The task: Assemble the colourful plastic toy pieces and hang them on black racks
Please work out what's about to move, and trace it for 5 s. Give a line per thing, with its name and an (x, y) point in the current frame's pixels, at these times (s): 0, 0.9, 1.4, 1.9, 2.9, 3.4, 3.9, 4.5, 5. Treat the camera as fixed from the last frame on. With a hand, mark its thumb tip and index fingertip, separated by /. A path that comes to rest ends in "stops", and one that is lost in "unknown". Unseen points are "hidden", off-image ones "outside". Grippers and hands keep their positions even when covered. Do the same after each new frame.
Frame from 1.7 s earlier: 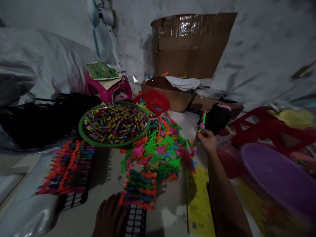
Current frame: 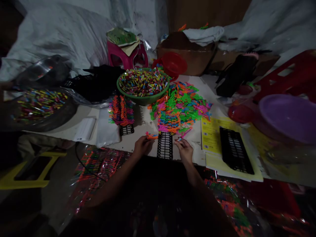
orange and green plastic toy pieces: (179, 139) (166, 134) (166, 133) (166, 133) hidden hidden hidden hidden hidden
pink plastic toy piece: hidden hidden hidden hidden (206, 109) hidden hidden (175, 147) (173, 150)
blue and orange plastic toy piece: hidden hidden hidden hidden hidden hidden hidden (197, 153) (196, 147)
left hand: (149, 142)/(150, 138) (159, 135)/(158, 134) (160, 135)/(158, 135) (160, 134)/(159, 136) (169, 155)/(173, 148) (170, 165)/(170, 152) (165, 159)/(166, 151) (172, 152)/(172, 155) (168, 154)/(169, 155)
right hand: (176, 142)/(177, 140) (172, 137)/(172, 136) (172, 137)/(171, 136) (170, 136)/(171, 135) (203, 114)/(209, 111) unknown

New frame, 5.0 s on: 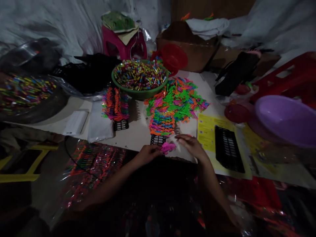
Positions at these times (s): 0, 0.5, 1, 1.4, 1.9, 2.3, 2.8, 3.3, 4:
pink plastic toy piece: (167, 147) (181, 143) (205, 137) (163, 150) (146, 141) (150, 136) (151, 135) (159, 137) (159, 137)
blue and orange plastic toy piece: (191, 145) (190, 140) (190, 140) (190, 140) (190, 140) (187, 135) (174, 141) (167, 138) hidden
left hand: (163, 152)/(163, 153) (177, 141)/(178, 139) (185, 151)/(189, 139) (163, 153)/(162, 151) (150, 147)/(148, 143) (152, 139)/(150, 138) (153, 139)/(150, 138) (154, 140)/(153, 138) (154, 139)/(150, 139)
right hand: (178, 140)/(175, 138) (194, 113)/(194, 116) (222, 132)/(217, 131) (192, 137)/(193, 133) (181, 150)/(179, 147) (184, 142)/(185, 146) (168, 141)/(169, 140) (165, 140)/(167, 139) (164, 140)/(165, 140)

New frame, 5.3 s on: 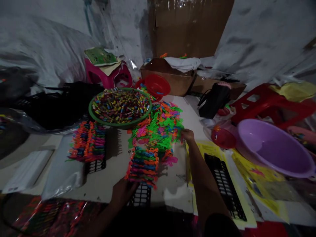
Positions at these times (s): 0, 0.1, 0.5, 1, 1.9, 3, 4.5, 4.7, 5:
green, pink and blue toy pieces: hidden hidden (196, 151) (167, 220) (192, 188) (146, 181) hidden hidden hidden
pink and green plastic toy pieces: hidden hidden hidden hidden hidden hidden hidden (196, 132) (181, 140)
left hand: (136, 181)/(134, 182) (136, 181)/(134, 181) (136, 185)/(134, 181) (155, 216)/(161, 206) (127, 197)/(127, 192) (135, 185)/(133, 186) (121, 187)/(126, 178) (122, 185)/(127, 178) (124, 183)/(127, 178)

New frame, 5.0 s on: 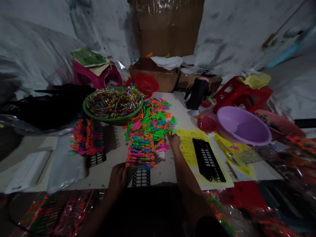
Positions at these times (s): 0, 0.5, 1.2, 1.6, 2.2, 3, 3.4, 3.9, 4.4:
pink and green plastic toy pieces: (172, 130) (167, 141) (149, 177) (189, 161) (164, 175) (145, 169) stops
left hand: (125, 170)/(128, 166) (126, 169)/(128, 166) (135, 170)/(139, 157) (117, 173)/(119, 167) (132, 175)/(133, 173) (136, 173)/(133, 173) (136, 173)/(133, 174) (135, 173)/(132, 171) (136, 172)/(133, 174)

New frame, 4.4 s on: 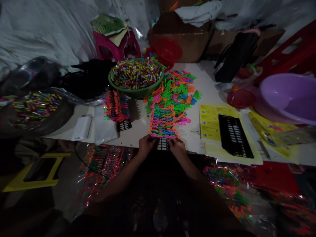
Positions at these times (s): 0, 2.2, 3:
green plastic toy pieces: hidden (170, 101) (192, 133)
left hand: (157, 138)/(154, 139) (146, 130)/(147, 129) (173, 157)/(173, 158)
right hand: (168, 139)/(168, 139) (169, 109)/(168, 107) (198, 139)/(199, 140)

